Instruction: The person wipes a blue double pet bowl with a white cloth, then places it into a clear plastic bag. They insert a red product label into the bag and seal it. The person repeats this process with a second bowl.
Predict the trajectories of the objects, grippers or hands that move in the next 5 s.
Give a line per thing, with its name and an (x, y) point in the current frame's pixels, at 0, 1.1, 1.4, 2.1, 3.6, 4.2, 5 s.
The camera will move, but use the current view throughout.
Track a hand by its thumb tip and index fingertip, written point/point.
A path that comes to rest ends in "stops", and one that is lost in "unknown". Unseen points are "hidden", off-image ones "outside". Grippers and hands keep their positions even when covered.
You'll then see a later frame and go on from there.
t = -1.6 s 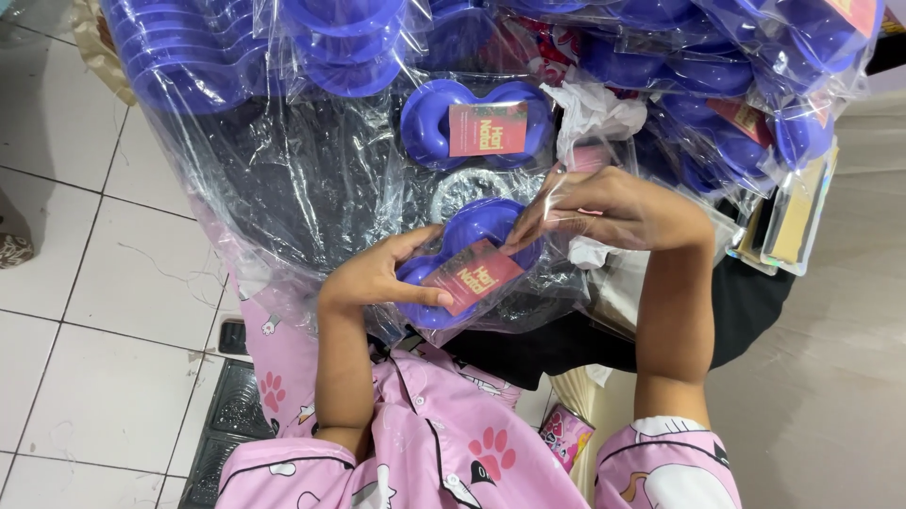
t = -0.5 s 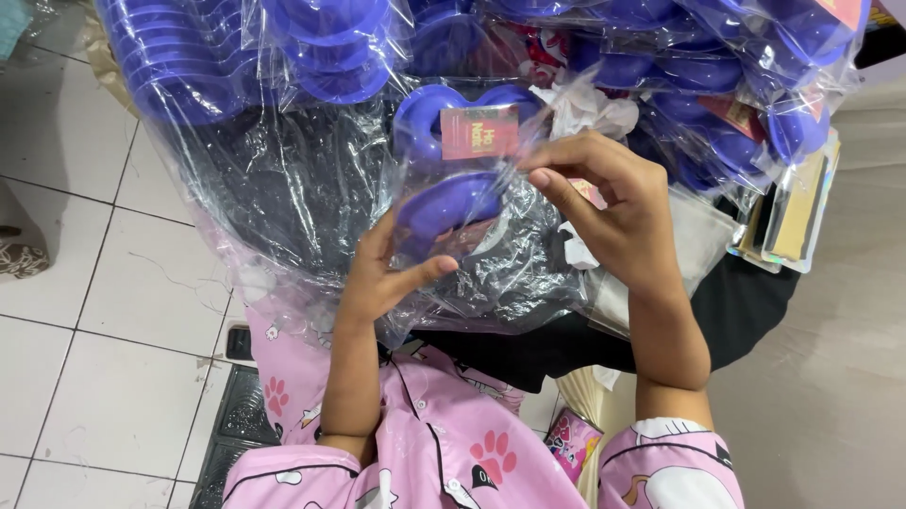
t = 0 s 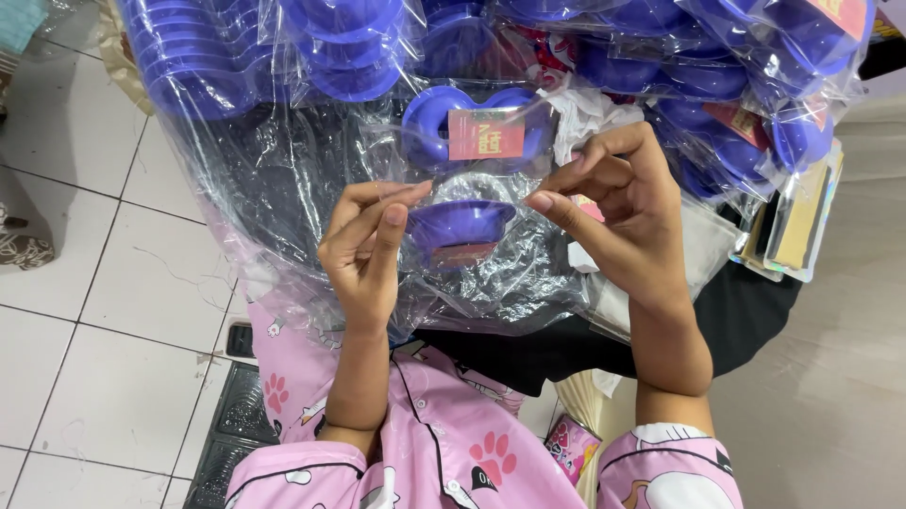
bagged blue double bowl with red label: (460, 226) (471, 233) (474, 233) (469, 270) (584, 165) outside (762, 5)
left hand: (399, 212)/(413, 190) (413, 222)/(407, 188) (438, 226)/(439, 207) (481, 300)/(446, 262) (451, 289)/(444, 201) (459, 295)/(464, 227) (418, 308)/(446, 253)
right hand: (538, 201)/(580, 175) (549, 218)/(526, 191) (563, 208)/(548, 211) (569, 261)/(560, 258) (669, 216)/(653, 225) (900, 34)/(824, 37) (814, 50)/(747, 111)

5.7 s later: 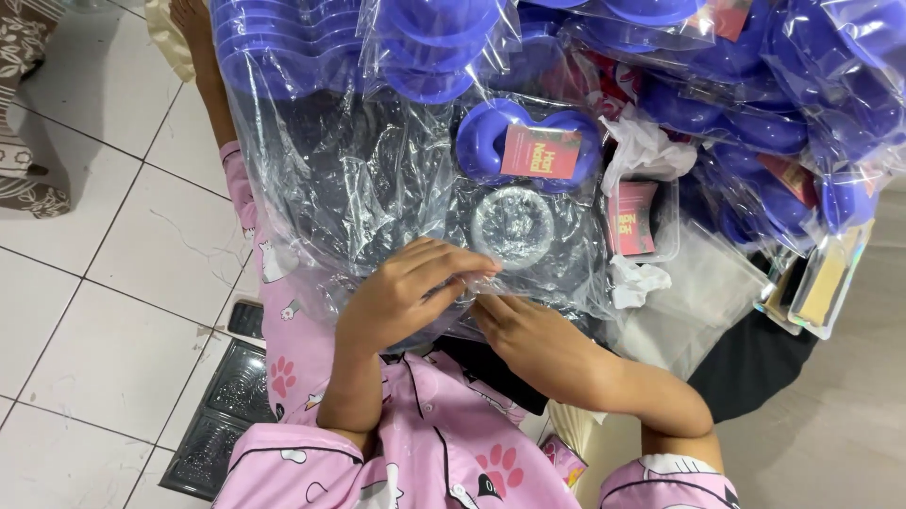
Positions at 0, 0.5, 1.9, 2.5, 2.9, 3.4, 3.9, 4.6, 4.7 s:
blue double pet bowl: hidden hidden (428, 231) (568, 340) (517, 252) (513, 262) (514, 263) (519, 232) (519, 231)
white wiping cloth: (638, 281) (638, 281) (638, 281) (638, 281) (638, 281) (638, 281) (631, 287) (506, 223) (507, 222)
large clear plastic bag: (337, 177) (338, 176) (340, 156) stops
left hand: (475, 281)/(498, 269) (517, 307)/(528, 307) (470, 283)/(458, 216) (485, 287)/(500, 246) (422, 253)/(462, 185) (479, 302)/(484, 217) (474, 307)/(489, 216) (493, 290)/(488, 188) (494, 289)/(490, 188)
right hand: (491, 334)/(484, 325) (374, 174)/(356, 146) (439, 301)/(415, 280) (593, 335)/(580, 306) (564, 288)/(552, 263) (626, 314)/(659, 274) (635, 305)/(640, 293) (517, 240)/(512, 214) (517, 239)/(513, 217)

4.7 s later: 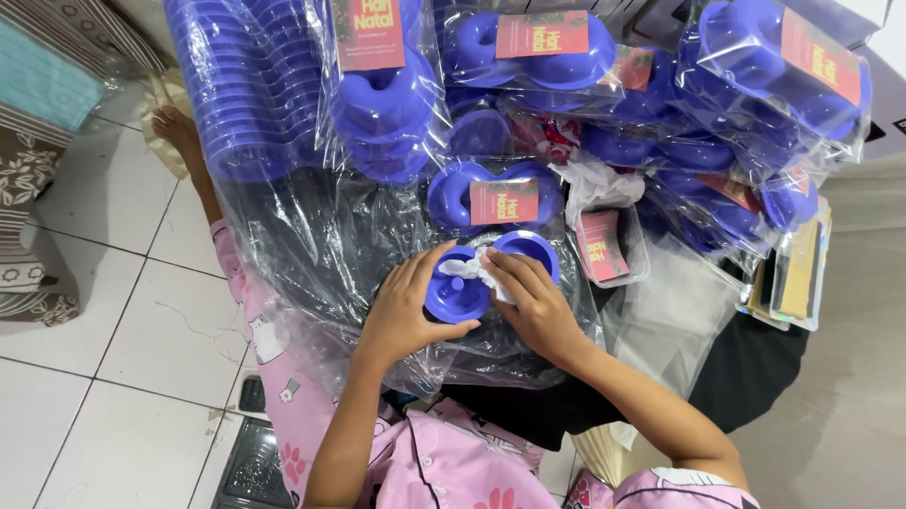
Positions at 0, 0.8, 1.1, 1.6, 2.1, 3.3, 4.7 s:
white wiping cloth: (477, 269) (482, 276) (504, 245) (533, 281) (523, 266) (508, 270) (511, 269)
right hand: (490, 283)/(482, 264) (501, 287)/(489, 266) (524, 268)/(519, 245) (531, 301)/(546, 299) (509, 281)/(499, 264) (496, 302)/(504, 293) (504, 291)/(502, 266)

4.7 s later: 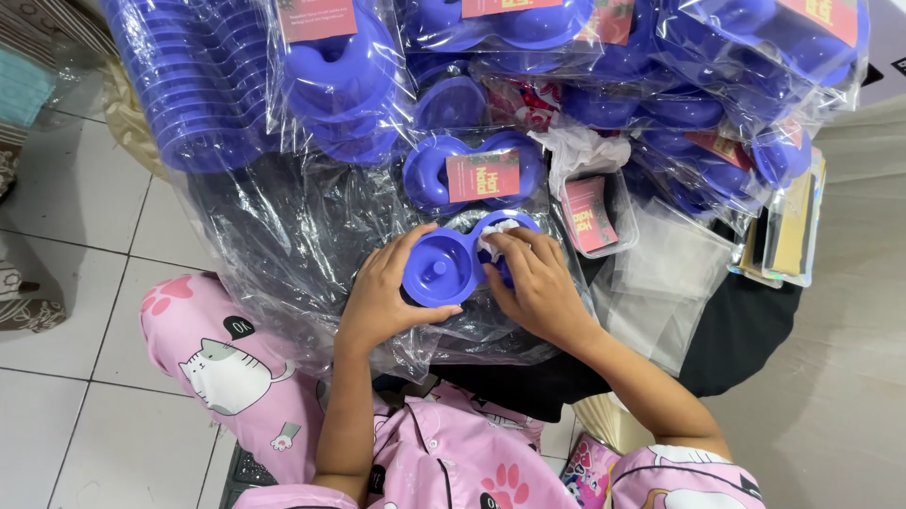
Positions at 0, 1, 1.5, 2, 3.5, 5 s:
white wiping cloth: (495, 240) (500, 247) (501, 244) (497, 239) (494, 238) (518, 252)
right hand: (489, 264)/(485, 238) (482, 273)/(506, 237) (490, 275)/(520, 254) (498, 269)/(520, 243) (482, 271)/(485, 235) (511, 272)/(519, 275)

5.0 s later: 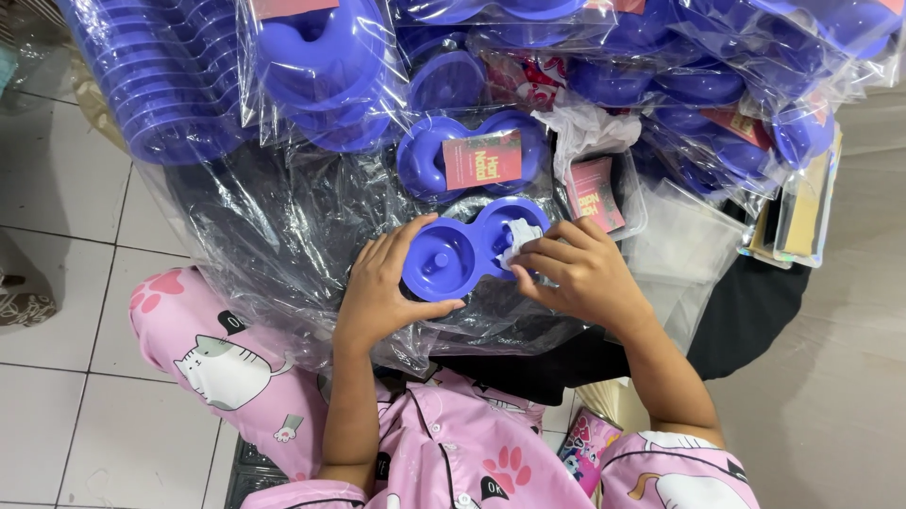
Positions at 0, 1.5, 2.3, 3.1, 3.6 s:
white wiping cloth: (521, 240) (510, 218) (567, 229) (471, 249) (449, 243)
right hand: (513, 262)/(522, 264) (529, 236)/(519, 207) (549, 224)/(566, 218) (488, 272)/(475, 267) (465, 258)/(452, 249)

